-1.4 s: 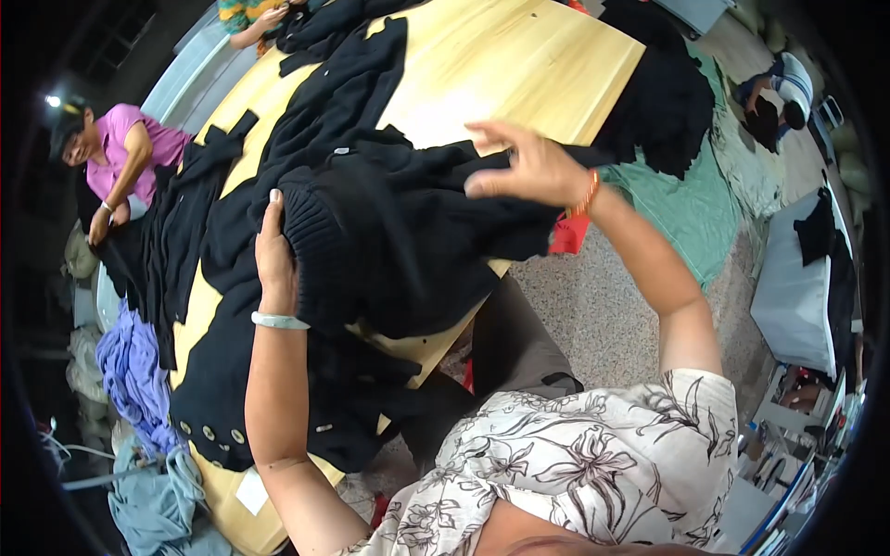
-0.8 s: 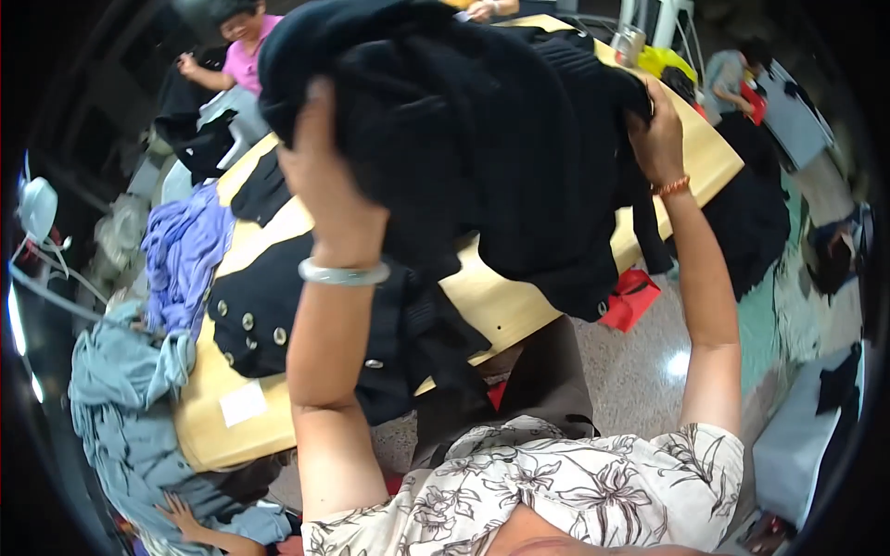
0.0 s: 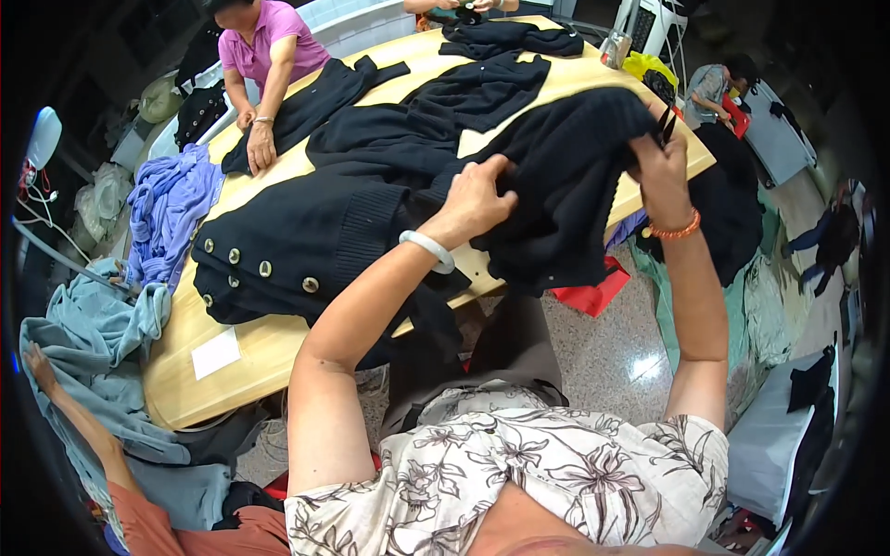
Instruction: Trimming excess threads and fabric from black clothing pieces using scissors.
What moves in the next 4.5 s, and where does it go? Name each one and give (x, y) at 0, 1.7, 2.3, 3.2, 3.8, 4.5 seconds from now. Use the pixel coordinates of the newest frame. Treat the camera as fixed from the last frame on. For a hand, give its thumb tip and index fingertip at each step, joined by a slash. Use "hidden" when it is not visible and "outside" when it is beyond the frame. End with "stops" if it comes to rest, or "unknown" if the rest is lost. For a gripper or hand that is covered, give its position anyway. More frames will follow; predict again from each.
black knit cardigan: (563, 181) (679, 124) (614, 161) (618, 138) (612, 154) (612, 154)
black knit cardigan: (417, 122) (417, 122) (417, 122) (472, 112) (473, 116) (488, 111)
small black thread snips: (666, 125) hidden hidden hidden (624, 221) (681, 200)
left hand: (512, 197)/(507, 171) outside (536, 134)/(524, 106) (498, 136)/(501, 130) (451, 131)/(442, 118) (458, 143)/(450, 119)
right hand: (623, 121)/(616, 101) (710, 1)/outside (629, 104)/(626, 79) (601, 164)/(584, 132) (629, 232)/(623, 229) (674, 203)/(676, 199)

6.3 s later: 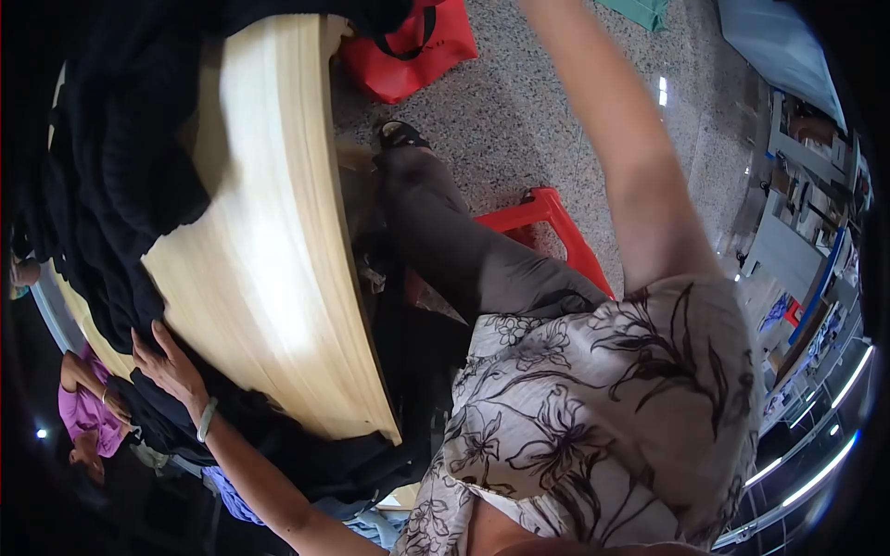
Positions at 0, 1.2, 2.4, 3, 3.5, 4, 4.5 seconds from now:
black knit cardigan: (104, 285) (104, 285) (104, 285) (104, 285) (104, 285) (104, 285) (160, 319)
red air blow gun: hidden hidden (465, 391) outside (320, 509) (100, 333) (123, 296)
left hand: (153, 323)/(132, 327) (169, 326)/(141, 338) (555, 372)/(555, 376) outside (377, 510)/outside (187, 432)/(155, 442) (175, 390)/(156, 380)
right hand: outside (341, 245)/(328, 245) (631, 434)/(639, 407) (574, 427)/(562, 451) (384, 472)/(357, 485) (151, 372)/(130, 317) (156, 288)/(108, 297)

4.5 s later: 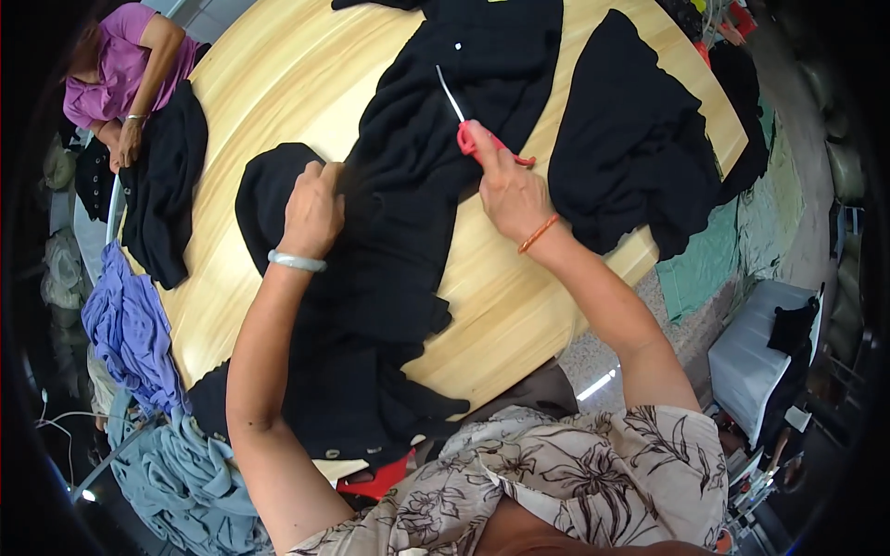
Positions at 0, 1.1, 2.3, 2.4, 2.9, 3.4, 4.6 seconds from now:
black knit cardigan: (403, 160) (309, 11) (282, 445) (282, 445) (282, 445) (282, 445) (281, 425)
red air blow gun: (473, 139) hidden (434, 239) (431, 235) (455, 306) (451, 313) (455, 264)

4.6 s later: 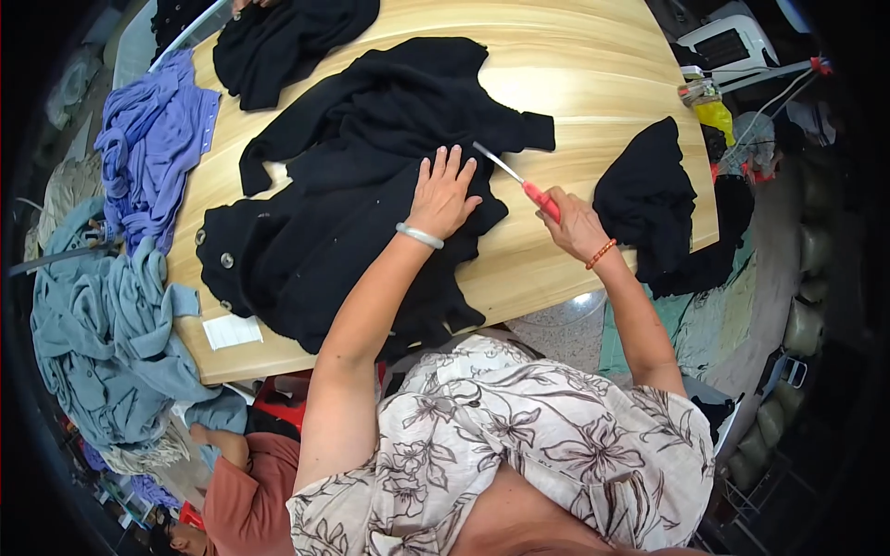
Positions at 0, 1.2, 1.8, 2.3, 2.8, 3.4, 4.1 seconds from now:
black knit cardigan: (355, 250) (338, 249) (338, 249) (352, 257) (385, 234) (392, 233) (400, 224)
red air blow gun: (541, 200) (515, 236) (413, 214) (345, 229) (528, 66) (515, 264) (497, 292)
left hand: (476, 200)/(473, 162) (461, 222)/(448, 184) (278, 243)/(252, 225) (339, 343)/(337, 326) (266, 344)/(264, 341) (365, 320)/(358, 311) (400, 285)/(392, 271)
right hand: (541, 213)/(552, 200) (525, 252)/(528, 235) (423, 231)/(430, 216) (388, 241)/(364, 214) (539, 102)/(533, 81) (525, 271)/(522, 255) (509, 301)/(508, 286)

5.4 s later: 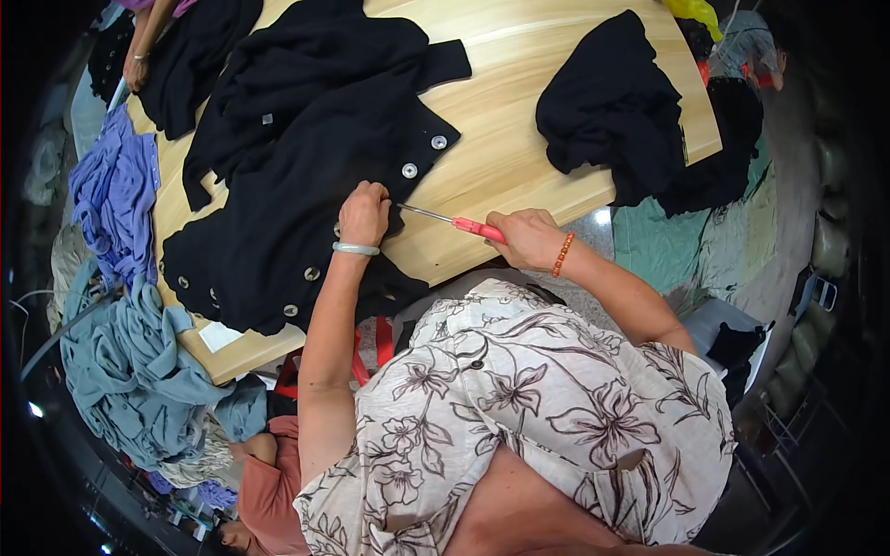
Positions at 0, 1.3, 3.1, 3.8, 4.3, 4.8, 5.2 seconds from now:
black knit cardigan: (327, 188) (306, 200) (244, 33) outside stops
black knit cardigan: (299, 76) (299, 76) (299, 76) (313, 78) (450, 137) (458, 135) (458, 135)
red air blow gun: (476, 228) (522, 193) (347, 15) (396, 30) (514, 73) (440, 139) (385, 210)
left hand: (387, 200)/(385, 190) (284, 260)/(230, 280) (179, 116)/(169, 114) (267, 114)/(246, 92) (450, 236)/(437, 169) outside (310, 541)/(262, 516)
right hand: (493, 239)/(498, 230) (527, 206)/(517, 193) (351, 27)/(379, 20) (409, 74)/(408, 50) (518, 117)/(514, 91) (459, 164)/(462, 156) (402, 241)/(395, 231)

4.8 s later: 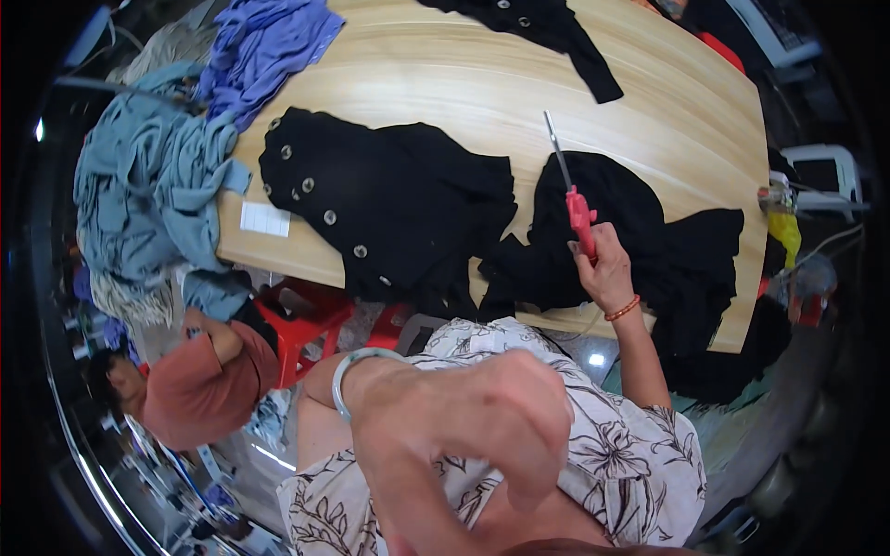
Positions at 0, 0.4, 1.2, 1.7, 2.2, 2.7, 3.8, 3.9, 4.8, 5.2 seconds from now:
black buttoned cardigan: (389, 195) (389, 195) (407, 178) (418, 178) (405, 174) (419, 173) (448, 166) (448, 165) (413, 183) (404, 176)
red air blow gun: (580, 218) (508, 236) (533, 186) (445, 232) (391, 238) (425, 271) (491, 303) (513, 307) (510, 197) (556, 114)
left hand: outside (345, 458)/(334, 407) (412, 240)/(409, 225) (309, 199)/(303, 187) (332, 205)/(325, 184) (374, 217)/(377, 200) (461, 228)/(469, 217) (477, 231)/(486, 218) (308, 192)/(314, 177) (282, 135)/(285, 131)
right hand: (579, 244)/(585, 240) (503, 267)/(502, 256) (546, 214)/(546, 196) (453, 243)/(455, 223) (402, 250)/(400, 232) (431, 285)/(435, 269) (495, 321)/(506, 318) (511, 324)/(522, 320) (502, 226)/(520, 212) (532, 142)/(541, 142)

